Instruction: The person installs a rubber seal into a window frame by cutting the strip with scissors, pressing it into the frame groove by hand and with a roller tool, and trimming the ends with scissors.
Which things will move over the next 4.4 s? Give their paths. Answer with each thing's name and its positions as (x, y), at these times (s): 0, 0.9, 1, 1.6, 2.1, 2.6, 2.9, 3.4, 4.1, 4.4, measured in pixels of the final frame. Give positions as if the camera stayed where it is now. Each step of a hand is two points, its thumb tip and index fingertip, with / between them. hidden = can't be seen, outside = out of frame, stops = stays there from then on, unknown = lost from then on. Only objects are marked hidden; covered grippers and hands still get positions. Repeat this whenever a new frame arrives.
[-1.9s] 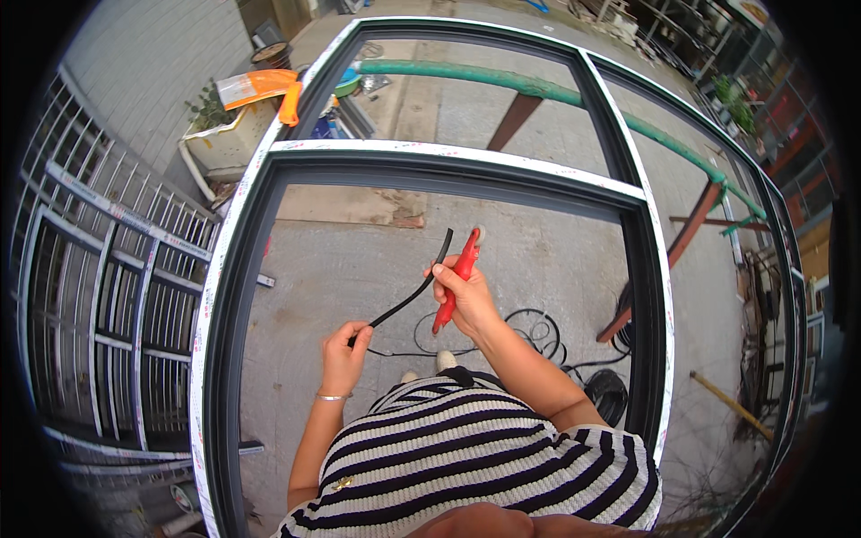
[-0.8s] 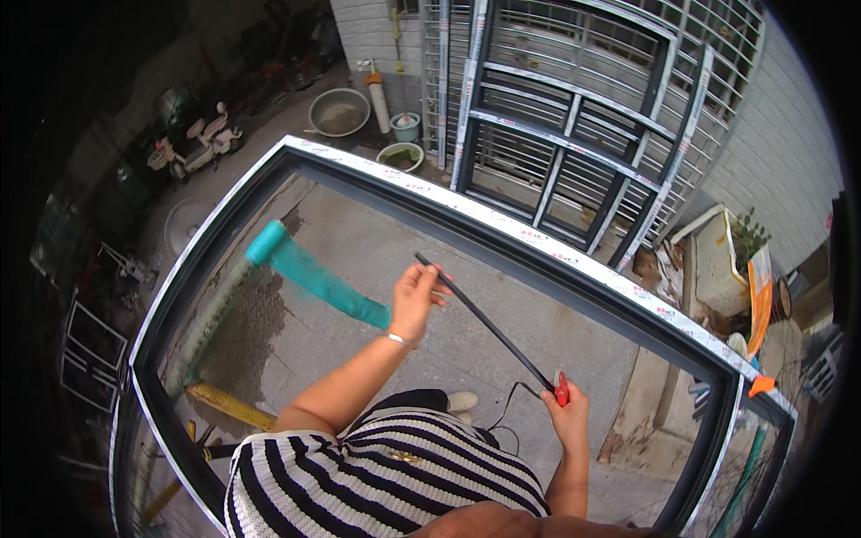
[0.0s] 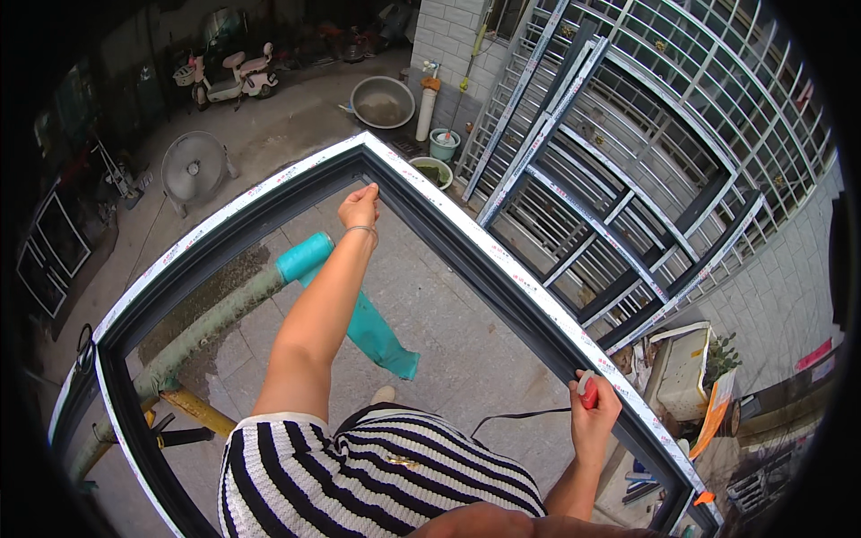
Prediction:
black rubber seal strip: (476, 284) (471, 274) (470, 275) (467, 287) (428, 298) (361, 265) (238, 302) (200, 297) (187, 291) (191, 290)
red-handled roller tool: (589, 393) (587, 376) (586, 376) (574, 390) (534, 355) (397, 281) (362, 264) (290, 198) (281, 213) (284, 217)
left hand: (375, 185)/(373, 191) (372, 186)/(378, 195) (372, 186)/(377, 195) (374, 186)/(374, 198) (352, 224)/(356, 232) (325, 244)/(325, 250) (134, 325)/(139, 324) (138, 334)/(143, 341) (140, 345)/(138, 352) (144, 358)/(141, 344)
right hand: (572, 389)/(583, 382) (573, 369)/(580, 366) (573, 369)/(580, 366) (559, 388)/(570, 382) (518, 361)/(529, 350) (380, 289)/(377, 284) (354, 278)/(364, 271) (290, 205)/(286, 198) (280, 211)/(268, 202) (284, 212)/(273, 205)

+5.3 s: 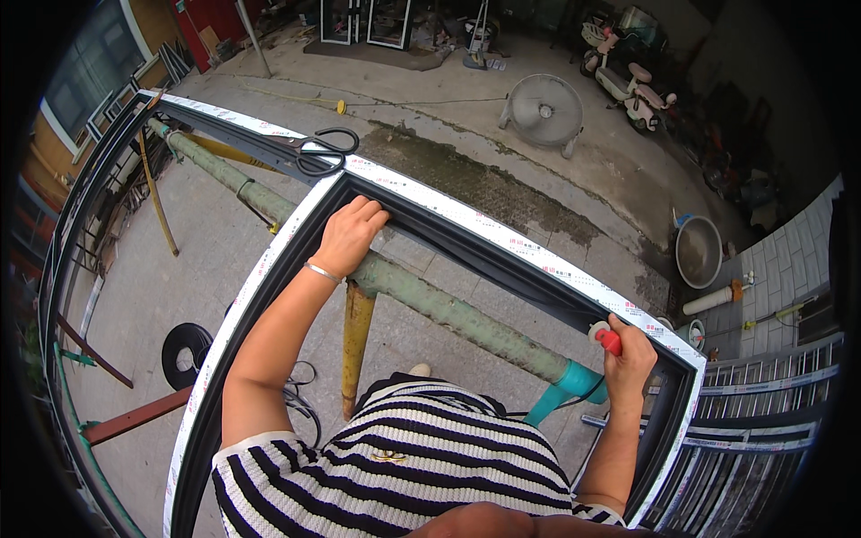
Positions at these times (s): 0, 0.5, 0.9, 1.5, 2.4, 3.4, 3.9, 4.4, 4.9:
black rubber seal strip: (487, 277) (503, 276) (505, 286) (501, 294) (503, 286) (523, 292) (545, 294) (535, 301) (534, 326)
red-handled roller tool: (608, 340) (604, 346) (602, 360) (599, 356) (605, 352) (607, 340) (606, 336) (608, 348) (598, 316)
left hand: (377, 228)/(383, 220) (393, 240)/(408, 228) (394, 239)/(404, 227) (394, 244)/(402, 236) (397, 246)/(409, 233) (428, 264)/(433, 252) (476, 289)/(488, 276) (467, 307)/(481, 313) (506, 279)/(515, 295)
right hand: (611, 337)/(614, 320) (606, 344)/(611, 325) (607, 349)/(609, 332) (605, 348)/(606, 329) (613, 346)/(613, 326) (617, 335)/(619, 319) (612, 333)/(619, 318) (611, 341)/(616, 326) (581, 338)/(599, 320)

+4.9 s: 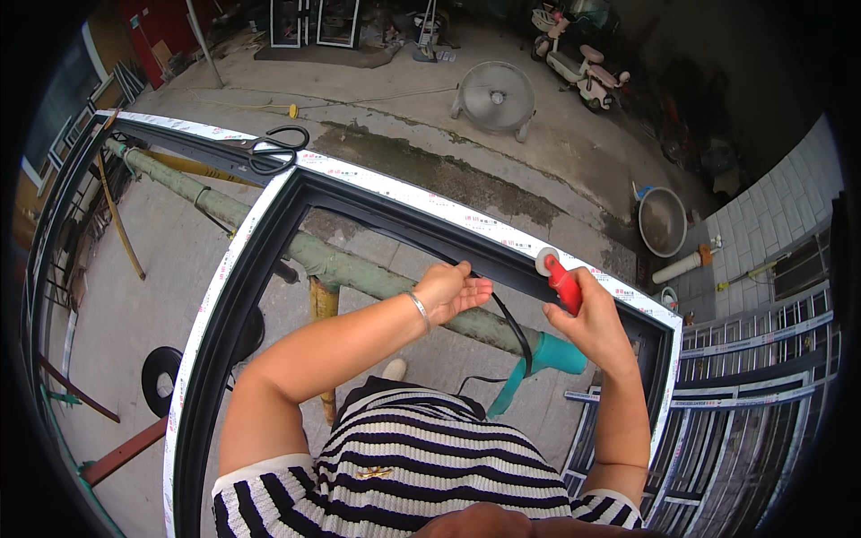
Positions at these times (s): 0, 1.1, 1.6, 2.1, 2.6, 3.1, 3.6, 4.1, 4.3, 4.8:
black rubber seal strip: (500, 304) (516, 308) (514, 304) (519, 306) (519, 304) (513, 309) (517, 297) (587, 320) stops
red-handled roller tool: (564, 285) (392, 227) (365, 218) (374, 219) (319, 198) (493, 255) (583, 327) (620, 319) (623, 323) (613, 319)
left hand: (467, 260)/(477, 275) (499, 267)/(510, 279) (500, 262)/(508, 278) (495, 261)/(518, 276) (497, 261)/(519, 276) (486, 259)/(499, 273) (477, 263)/(494, 271) (558, 298)/(560, 318) stops
right hand: (548, 310)/(565, 289) (423, 234)/(400, 217) (398, 219)/(371, 206) (394, 222)/(377, 208) (342, 204)/(325, 190) (494, 279)/(516, 270) (579, 359)/(585, 344) (615, 346)/(630, 337) (616, 349)/(630, 338) (613, 338)/(627, 331)

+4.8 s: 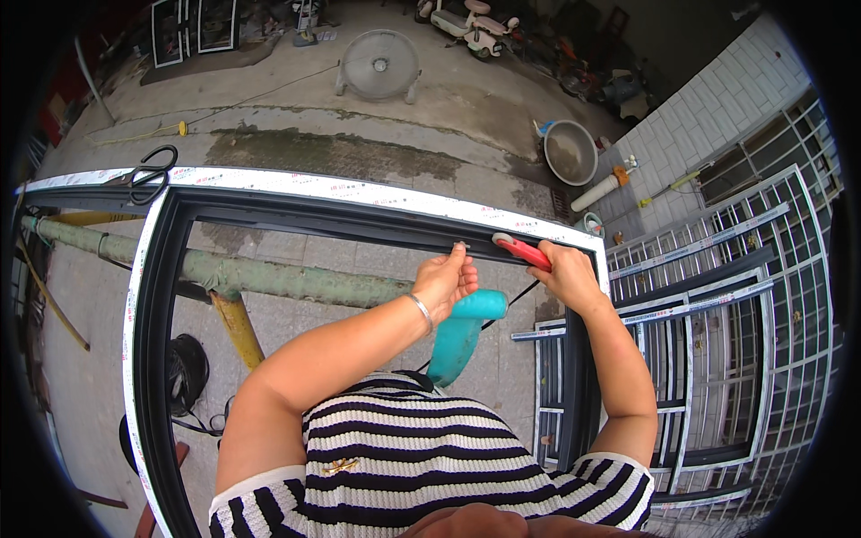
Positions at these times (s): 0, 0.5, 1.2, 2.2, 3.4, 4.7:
black rubber seal strip: (500, 260) (467, 256) (473, 261) (446, 254) (268, 224) (354, 339)
red-handled roller tool: (526, 253) (506, 244) (461, 246) (416, 238) (281, 255) (246, 215)
left hand: (461, 243)/(468, 262) (457, 245)/(465, 260) (460, 250)/(470, 262) (473, 251)/(477, 259) (476, 248)/(481, 254) (220, 289)/(220, 279)
right hand: (531, 272)/(544, 261) (520, 264)/(535, 251) (485, 250)/(499, 243) (440, 245)/(454, 232) (301, 259)/(312, 242) (261, 221)/(279, 205)

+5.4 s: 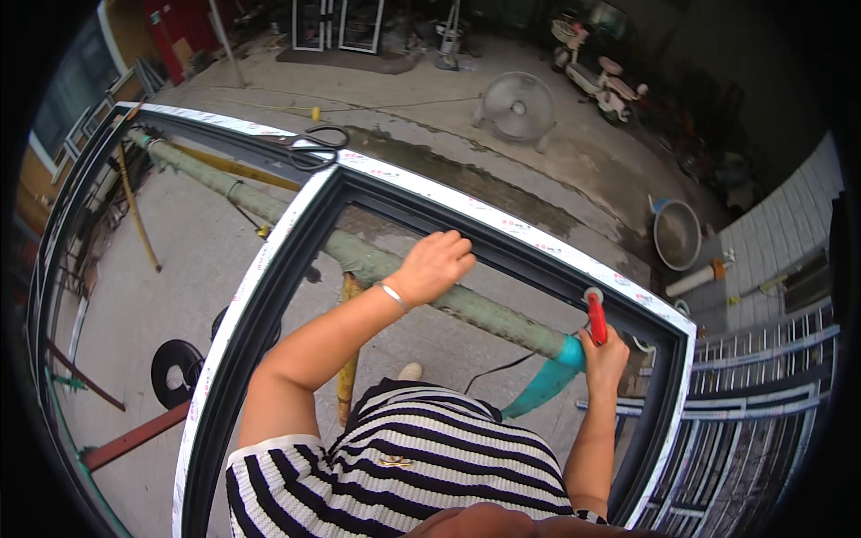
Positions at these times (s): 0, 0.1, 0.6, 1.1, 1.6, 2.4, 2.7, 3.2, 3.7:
black rubber seal strip: (495, 369) (494, 369) (493, 371) (487, 369) (554, 313) (541, 327) (558, 385) (648, 449) (598, 395)
red-handled roller tool: (596, 317) (593, 311) (582, 304) (564, 300) (618, 337) (573, 405) (560, 422) (716, 349) (677, 408)
left hand: (458, 269)/(462, 262) (458, 269)/(462, 262) (450, 263)/(449, 259) (430, 256)/(429, 252) (471, 311)/(476, 307) (562, 326)/(563, 323) (569, 324)/(573, 321) (588, 323)/(599, 318) (563, 344)/(580, 340)
right hand: (583, 330)/(595, 326) (584, 325)/(594, 323) (587, 321)/(591, 320) (574, 317)/(579, 312) (602, 333)/(607, 337) (504, 352)/(503, 347) (541, 419)/(545, 419) (705, 363)/(711, 361) (661, 424)/(668, 419)

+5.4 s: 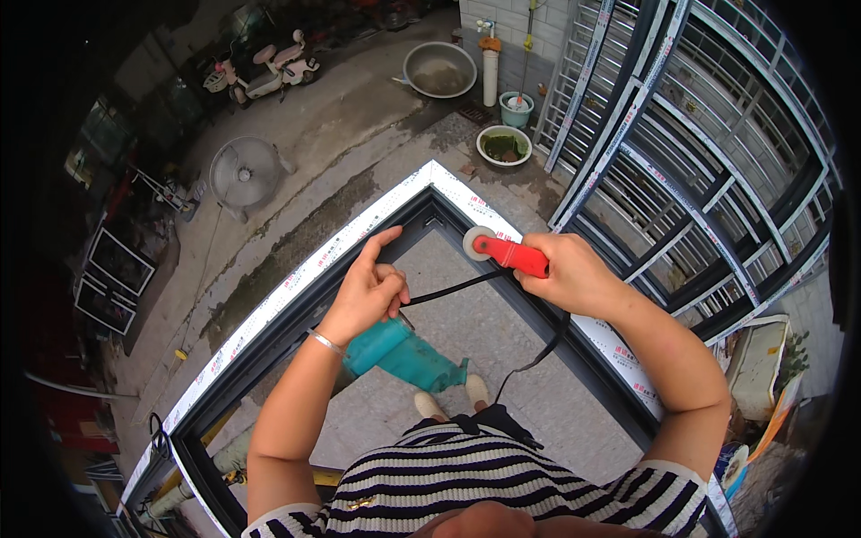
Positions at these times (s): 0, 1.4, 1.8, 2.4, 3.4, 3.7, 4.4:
black rubber seal strip: (457, 288) (387, 259) (399, 250) (391, 254) (397, 246) (396, 247) (420, 226)
red-handled roller tool: (513, 254) (461, 154) (441, 158) (447, 159) (443, 156) (449, 148) (442, 154)
left hand: (397, 285)/(397, 241) (317, 361)/(307, 334) (327, 347)/(317, 321) (327, 345)/(318, 320) (345, 320)/(343, 303) (348, 316)/(345, 292) (388, 291)/(391, 262)
right hand: (527, 277)/(528, 262) (476, 178)/(477, 167) (468, 182)/(465, 164) (462, 189)/(464, 166) (455, 188)/(462, 172) (456, 178)/(465, 166) (454, 188)/(458, 174)

